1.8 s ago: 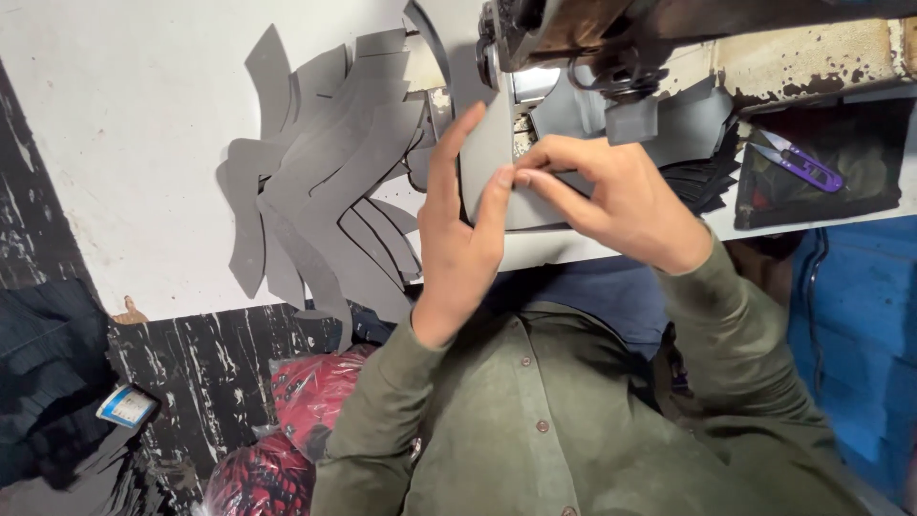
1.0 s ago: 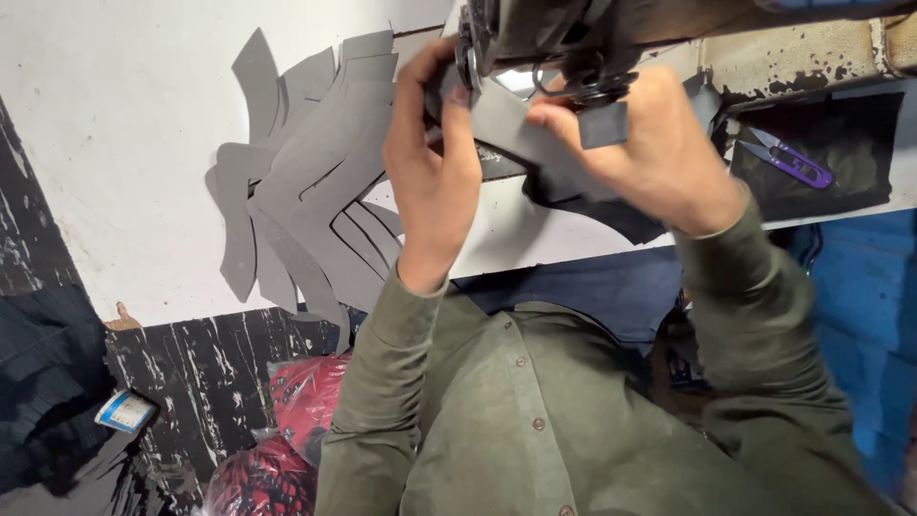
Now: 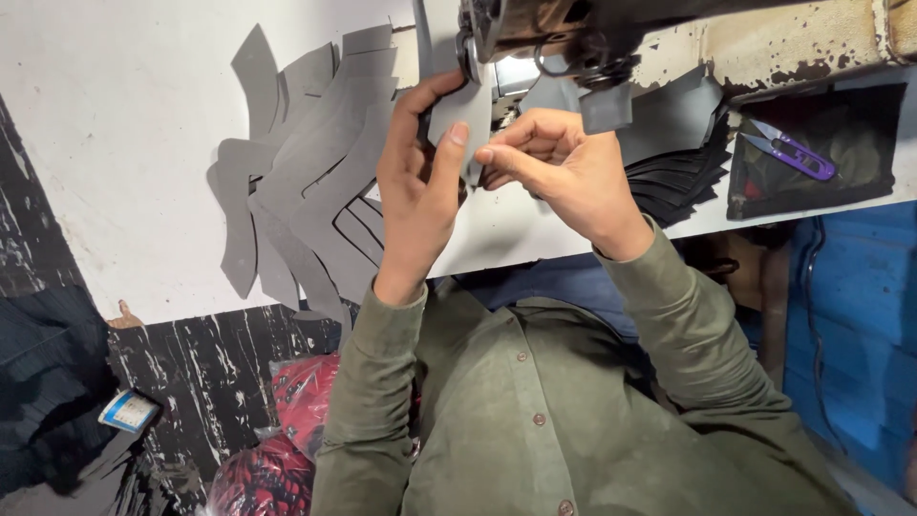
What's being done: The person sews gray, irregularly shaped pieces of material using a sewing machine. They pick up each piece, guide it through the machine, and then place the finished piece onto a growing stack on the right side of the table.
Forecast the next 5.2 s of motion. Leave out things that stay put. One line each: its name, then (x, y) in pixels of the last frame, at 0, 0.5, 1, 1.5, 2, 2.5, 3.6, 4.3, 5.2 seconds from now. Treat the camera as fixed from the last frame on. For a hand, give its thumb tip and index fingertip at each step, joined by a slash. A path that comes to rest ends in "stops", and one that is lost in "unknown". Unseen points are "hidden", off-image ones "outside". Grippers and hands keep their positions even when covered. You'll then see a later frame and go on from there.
gray curved piece with dark backing: (458, 103) (432, 59) hidden hidden hidden hidden hidden hidden hidden
gray L-shaped piece: (299, 169) (299, 169) (293, 177) (316, 229) (454, 270) (473, 230) (457, 222) (483, 154) (468, 136)
dark leather piece: (666, 118) (666, 118) (607, 96) (544, 159) (433, 141) hidden (423, 134) hidden hidden
left hand: (460, 129)/(449, 80) (451, 50)/(447, 34) (347, 193)/(323, 160) (312, 231)/(302, 207) (422, 196)/(454, 175) (466, 173)/(466, 116) (470, 119)/(455, 85) (478, 156)/(455, 116) (460, 150)/(447, 94)
right hand: (494, 151)/(489, 153) (521, 126)/(512, 125) (629, 125)/(637, 114) (527, 191)/(524, 189) (501, 291)/(492, 281) (473, 294)/(466, 284) (491, 237)/(484, 234) (531, 134)/(546, 121) (503, 183)/(496, 184)

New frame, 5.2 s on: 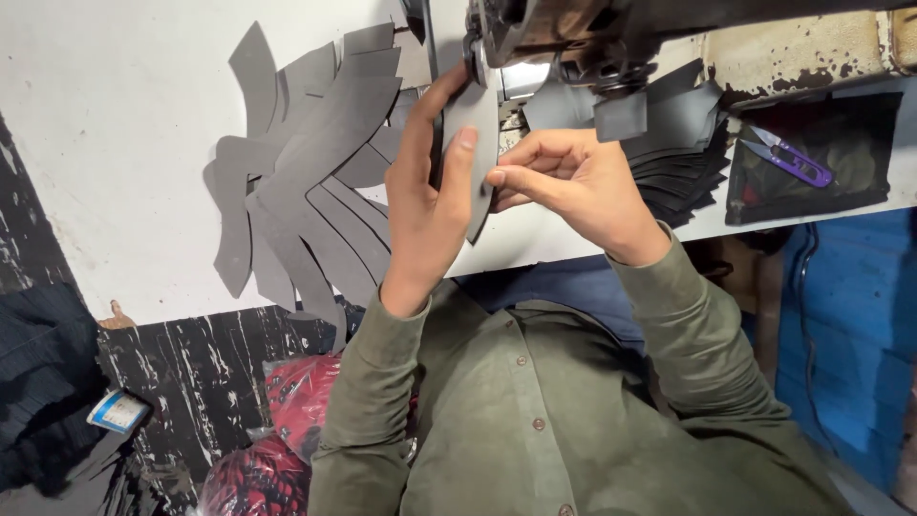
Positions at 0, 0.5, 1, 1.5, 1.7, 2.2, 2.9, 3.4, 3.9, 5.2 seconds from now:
gray L-shaped piece: (473, 118) (464, 91) (438, 34) hidden hidden hidden hidden hidden hidden hidden
gray L-shaped piece: (287, 179) (287, 179) (287, 179) (289, 177) (284, 185) (332, 237) (464, 262) (462, 213) (462, 205) (471, 131)
dark leather piece: (662, 118) (662, 118) (662, 118) (567, 119) (571, 101) (503, 182) (450, 285) (440, 203) (429, 113) hidden
left hand: (463, 134)/(451, 77) (470, 110)/(464, 65) (456, 37)/(451, 15) (304, 198)/(265, 173) (303, 204)/(266, 190) (320, 248)/(328, 235) (451, 186)/(475, 140) (461, 140)/(463, 99) (464, 103)/(453, 73) (440, 70)/(440, 35)
right hand: (505, 170)/(498, 172) (506, 145)/(496, 148) (586, 100)/(571, 84) (569, 141)/(592, 99) (593, 118)/(609, 106) (494, 218)/(490, 208) (504, 304)/(492, 294) (457, 274)/(460, 275) (488, 240)/(485, 236) (506, 151)/(503, 147)

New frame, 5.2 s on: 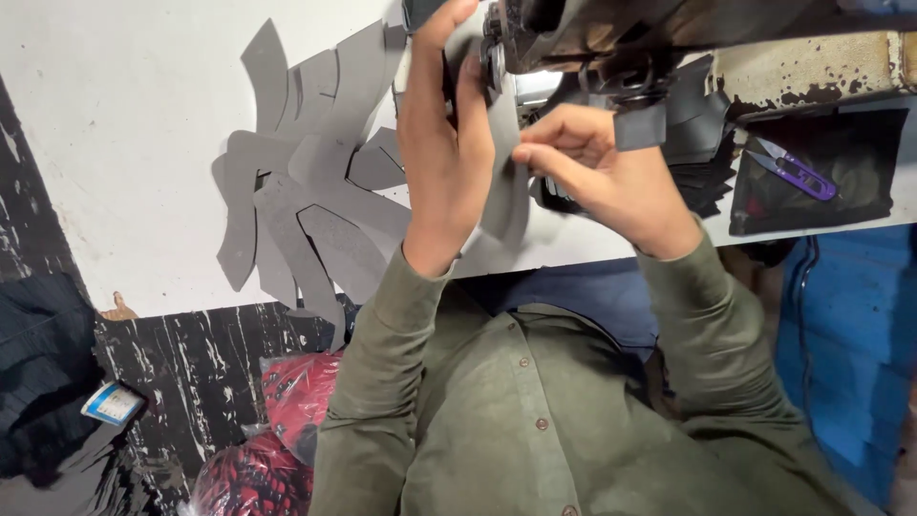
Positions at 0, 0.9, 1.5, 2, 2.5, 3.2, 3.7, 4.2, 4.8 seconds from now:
gray L-shaped piece: (502, 129) (483, 111) (453, 46) hidden hidden hidden hidden hidden hidden
gray L-shaped piece: (330, 161) (330, 161) (330, 161) (330, 157) (295, 185) (467, 199) (490, 254) (491, 241) (490, 206)
dark leather piece: (601, 157) (601, 157) (601, 157) (594, 116) (582, 170) (429, 230) (470, 129) (492, 120) hidden
left hand: (467, 70)/(468, 36) (481, 130)/(473, 82) (470, 44)/(462, 23) (354, 170)/(313, 147) (288, 195)/(287, 180) (441, 233)/(437, 218) (474, 180)/(502, 147) (493, 162)/(500, 117) (498, 130)/(496, 101)
right hand: (526, 152)/(523, 148) (520, 136)/(511, 137) (577, 105)/(564, 107) (616, 123)/(624, 126) (601, 170)/(598, 173) (476, 239)/(466, 242) (515, 297)/(512, 293) (500, 288)/(496, 280) (469, 272)/(472, 271)

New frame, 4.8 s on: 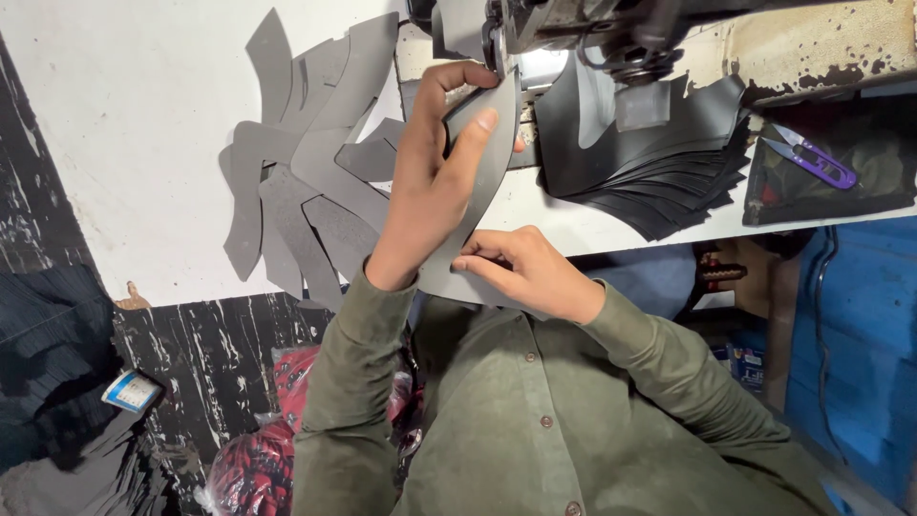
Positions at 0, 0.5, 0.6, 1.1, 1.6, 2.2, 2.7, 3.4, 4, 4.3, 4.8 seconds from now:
gray L-shaped piece: (480, 201) (465, 213) (460, 215) (465, 215) (488, 196) (494, 159) (506, 105) (494, 134) (475, 112) (473, 106) (473, 88)
left hand: (487, 121)/(485, 90) (488, 110)/(466, 65) (488, 124)/(466, 67) (494, 130)/(469, 71) (491, 108)/(465, 57) (499, 180)/(476, 136) (469, 89)/(461, 49) (469, 62)/(472, 17) (466, 132)/(460, 78) (470, 128)/(460, 74) (458, 108)/(457, 116)
right hand: (463, 267)/(467, 265) (472, 248)/(472, 249) (470, 251)/(474, 250) (484, 246)/(487, 242) (510, 207)/(510, 200) (553, 151)/(551, 142) (548, 103)/(572, 91) (514, 152)/(509, 154) (510, 153)/(499, 155) (509, 143)/(498, 146) (521, 131)/(500, 133)

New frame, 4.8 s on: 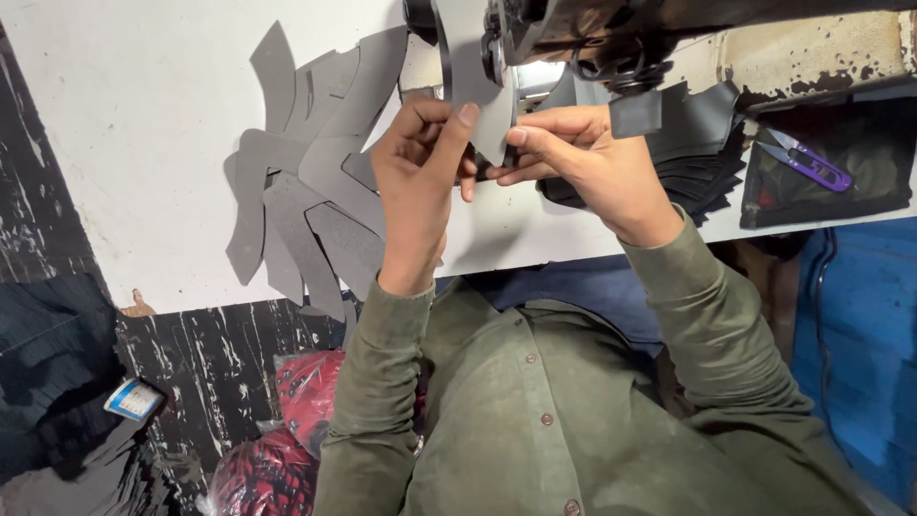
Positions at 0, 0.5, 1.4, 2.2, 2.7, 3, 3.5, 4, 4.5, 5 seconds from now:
gray L-shaped piece: (477, 89) (473, 86) (462, 67) hidden hidden hidden hidden hidden hidden hidden
gray L-shaped piece: hidden hidden hidden hidden hidden hidden hidden (282, 157) (282, 157) (276, 194)
dark leather piece: hidden hidden hidden hidden hidden hidden (543, 133) (538, 148) (555, 146) (542, 179)
stack of dark leather pieces: (676, 158) (676, 158) (676, 158) (641, 164) (602, 167) (574, 140) (588, 153) (578, 164) (589, 176) (589, 176)
left hand: (462, 111)/(461, 119) (465, 118)/(470, 133) (472, 78)/(471, 54) unknown
right hand: (522, 133)/(502, 135) (513, 144)/(489, 162) (512, 120)/(490, 131) (557, 186)/(580, 135) (557, 213)/(585, 135) (572, 191)/(570, 115) (535, 171)/(567, 139) (548, 147)/(574, 133) (569, 162)/(579, 161) (545, 207)/(542, 206)

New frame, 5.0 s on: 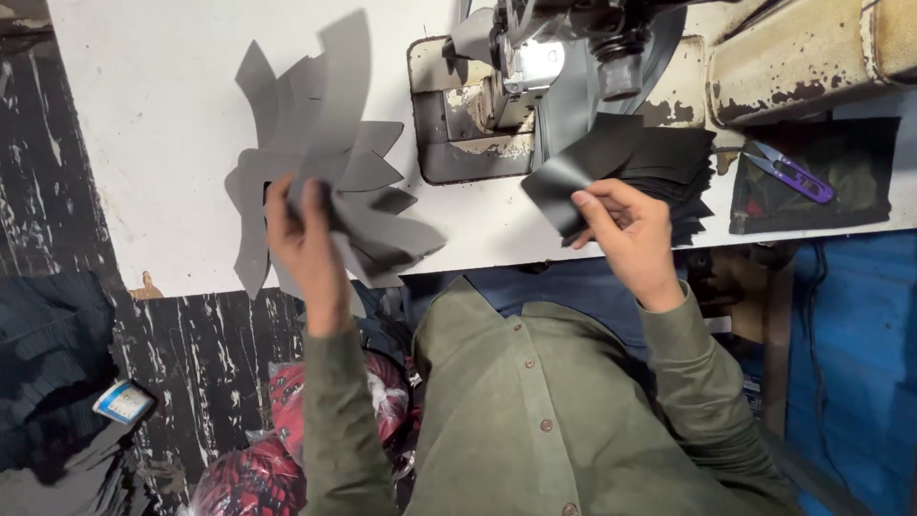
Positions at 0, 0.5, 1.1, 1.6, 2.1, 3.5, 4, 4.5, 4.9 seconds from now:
gray L-shaped piece: (324, 175) (465, 204) (498, 244) (507, 242) (498, 203) (485, 182) (490, 174) (501, 164) (499, 153)
dark leather piece: (580, 172) (426, 252) (478, 291) (492, 308) hidden (457, 108) (458, 101) (456, 54) (453, 42)
left hand: (320, 187)/(315, 174) (448, 236)/(450, 217) (471, 155)/(498, 127) (495, 140)/(514, 116) (500, 135)/(501, 90) (505, 95)/(488, 53) (499, 90)/(488, 51) (504, 129)/(486, 79) (509, 174)/(486, 129)
right hand: (583, 198)/(578, 199) (483, 242)/(480, 236) (533, 289)/(522, 282) (536, 288)/(532, 289) (501, 254)/(495, 249) (499, 215)/(496, 213) (508, 205)/(505, 197) (525, 178)/(523, 178) (546, 154)/(539, 152)

